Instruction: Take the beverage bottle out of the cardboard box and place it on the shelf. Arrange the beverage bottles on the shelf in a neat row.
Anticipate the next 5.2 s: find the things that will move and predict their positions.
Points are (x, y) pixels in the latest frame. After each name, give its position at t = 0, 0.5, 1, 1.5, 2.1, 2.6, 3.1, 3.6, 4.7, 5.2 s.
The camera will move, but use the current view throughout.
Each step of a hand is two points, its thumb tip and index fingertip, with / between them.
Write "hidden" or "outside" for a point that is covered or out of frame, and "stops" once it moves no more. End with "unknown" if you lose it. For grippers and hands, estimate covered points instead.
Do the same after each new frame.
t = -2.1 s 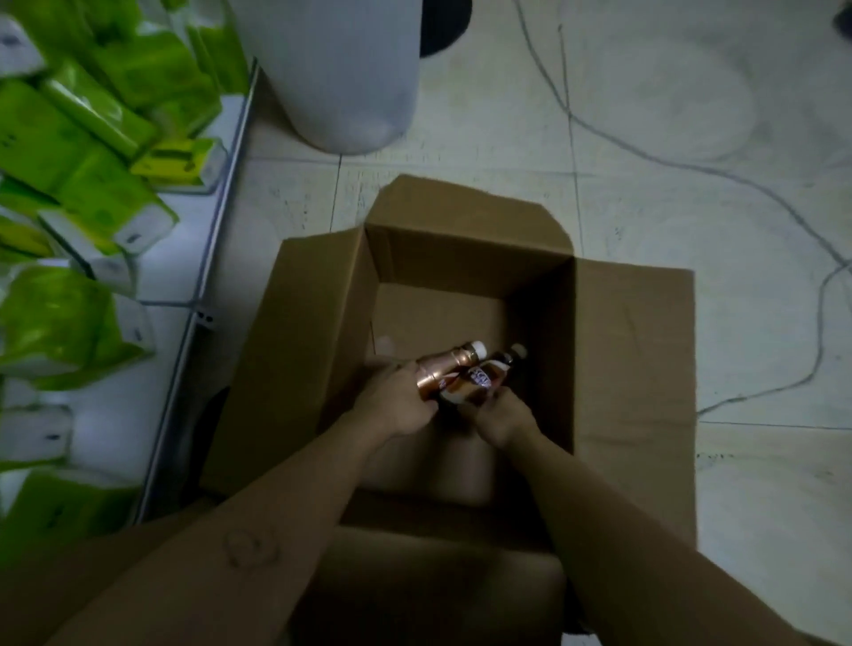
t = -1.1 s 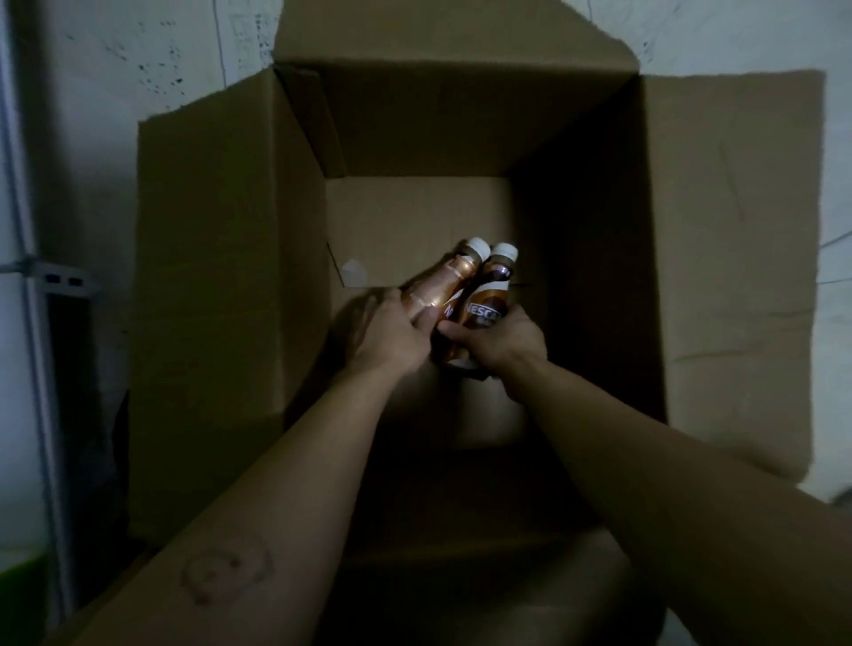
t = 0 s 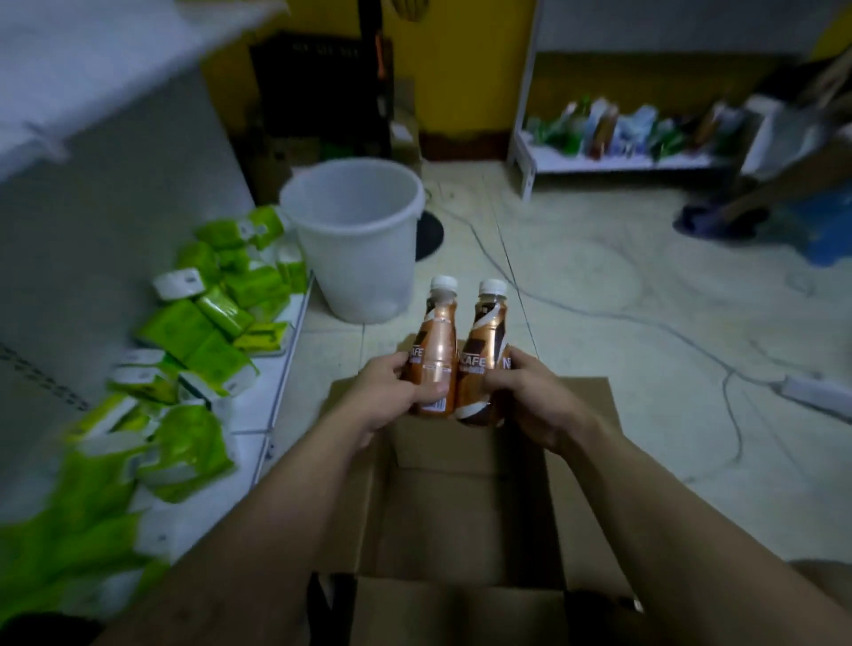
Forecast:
Nescafe coffee bottle: (435, 352) (56, 194) hidden hidden hidden hidden hidden hidden hidden hidden
Nescafe coffee bottle: (483, 356) (268, 195) hidden hidden hidden hidden hidden hidden hidden hidden
left hand: (453, 392)/(434, 359) (147, 326)/(100, 210) unknown
right hand: (474, 393)/(469, 364) (205, 288)/(245, 197) unknown

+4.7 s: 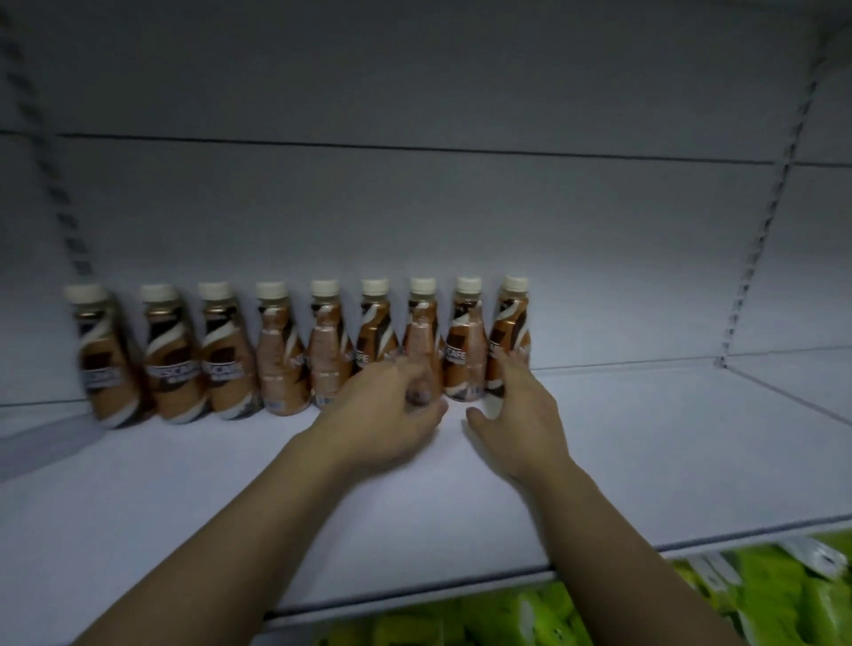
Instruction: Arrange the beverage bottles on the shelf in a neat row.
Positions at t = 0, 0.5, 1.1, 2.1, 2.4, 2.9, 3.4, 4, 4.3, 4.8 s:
Nescafe coffee bottle: (228, 354) (228, 354) (228, 354) (212, 353) (209, 354) (205, 350) (214, 355) stops
Nescafe coffee bottle: (173, 357) (173, 357) (154, 354) (151, 355) (148, 355) (153, 355) stops
left hand: (446, 401)/(435, 400) (188, 393)/(181, 358) (111, 338)/(103, 332) (112, 356)/(66, 319) (160, 290)/(135, 253) (163, 285)/(155, 261) (231, 292)/(232, 268) (292, 284)/(283, 265) (276, 281)/(281, 263) (270, 284)/(279, 268)
right hand: (464, 408)/(485, 343) (237, 395)/(265, 317) (154, 367)/(158, 312) (204, 375)/(214, 310) (197, 376)/(207, 305) (231, 334)/(234, 298) (240, 348)/(278, 298) (316, 283)/(328, 261) (318, 300)/(340, 258) (294, 296)/(317, 268)

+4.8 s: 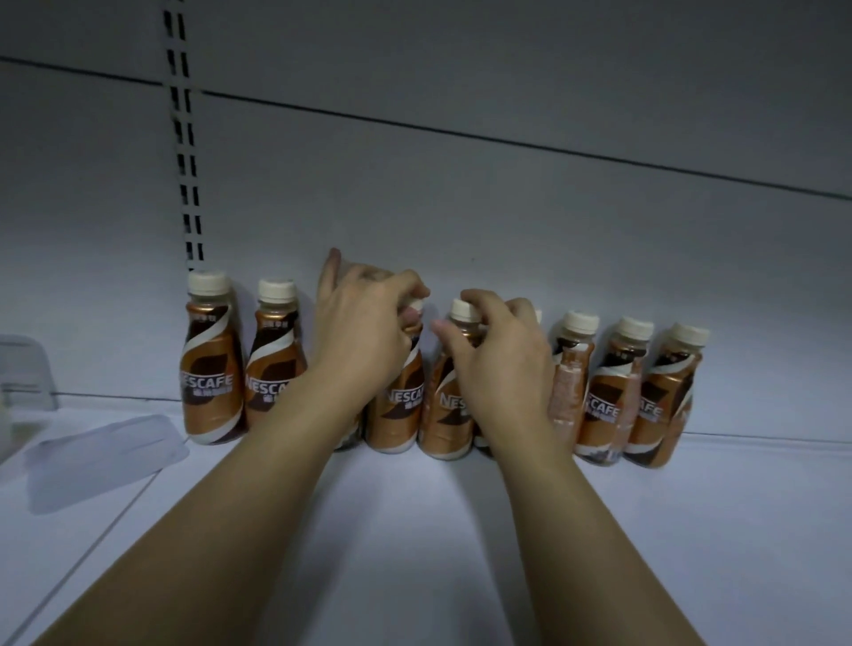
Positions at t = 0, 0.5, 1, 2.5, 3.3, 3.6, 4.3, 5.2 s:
left hand: (410, 301)/(421, 283) (421, 333)/(421, 284) (411, 333)/(420, 285) (424, 332)/(426, 279) (495, 322)/(463, 297) (491, 326)/(479, 296) (572, 335)/(532, 299) (542, 315)/(551, 298)
right hand: (437, 319)/(462, 288) (455, 339)/(465, 287) (452, 339)/(468, 287) (461, 304)/(479, 266) (565, 333)/(580, 294) (560, 340)/(578, 297) (567, 337)/(578, 292) (562, 337)/(590, 303)

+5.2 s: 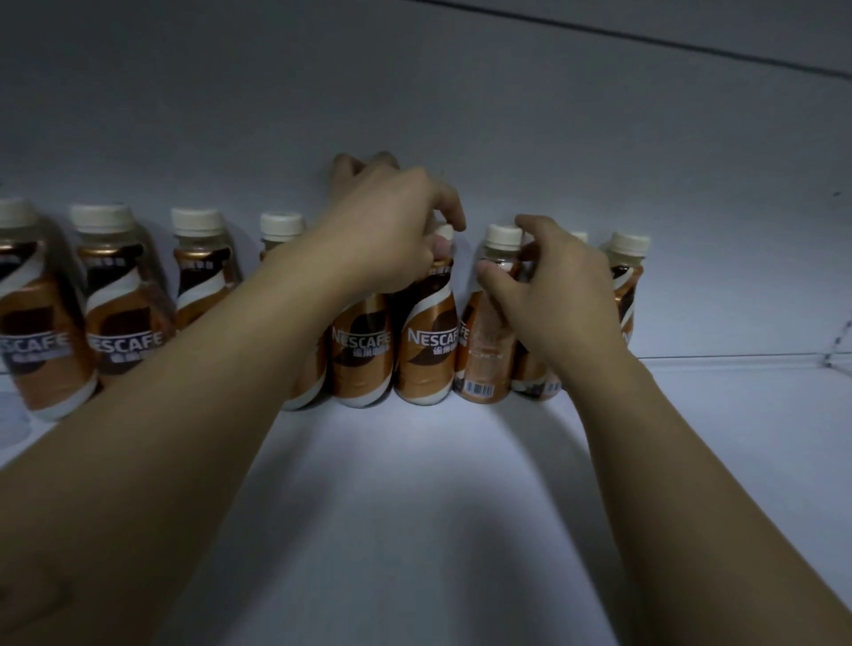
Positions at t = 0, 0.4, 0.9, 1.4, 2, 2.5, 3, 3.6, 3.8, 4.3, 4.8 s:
left hand: (456, 229)/(467, 210) (459, 230)/(473, 208) (471, 252)/(459, 206) (466, 259)/(459, 217) (461, 268)/(463, 210) (463, 275)/(443, 219) (460, 278)/(455, 219) (529, 231)/(532, 143) (589, 222)/(588, 165) (587, 249)/(587, 219) (577, 250)/(585, 211)
right hand: (483, 256)/(516, 214) (483, 241)/(513, 212) (477, 238)/(514, 211) (493, 237)/(507, 204) (487, 249)/(503, 209) (487, 257)/(509, 205) (492, 259)/(508, 207) (563, 185)/(577, 140) (671, 180)/(678, 154) (584, 299)/(623, 278) (583, 323)/(620, 302)

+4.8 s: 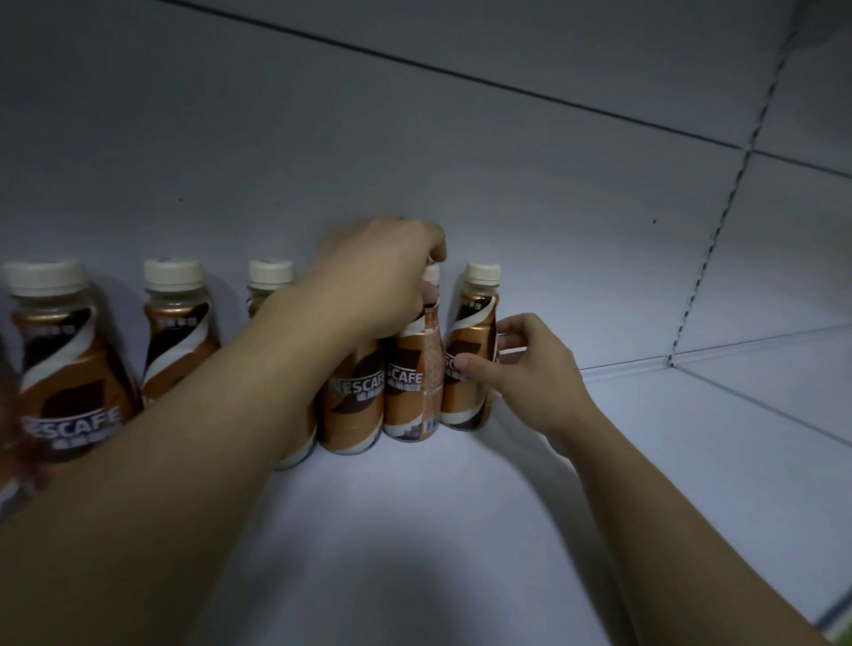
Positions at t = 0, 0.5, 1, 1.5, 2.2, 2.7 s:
left hand: (437, 282)/(443, 243) (463, 281)/(418, 263) (446, 300)/(435, 255) (432, 319)/(424, 246) (376, 315)/(356, 261) (372, 306)/(363, 261)
right hand: (454, 355)/(491, 330) (474, 367)/(474, 336) (466, 373)/(477, 344) (442, 383)/(469, 320) (362, 388)/(500, 279) (402, 380)/(486, 296)

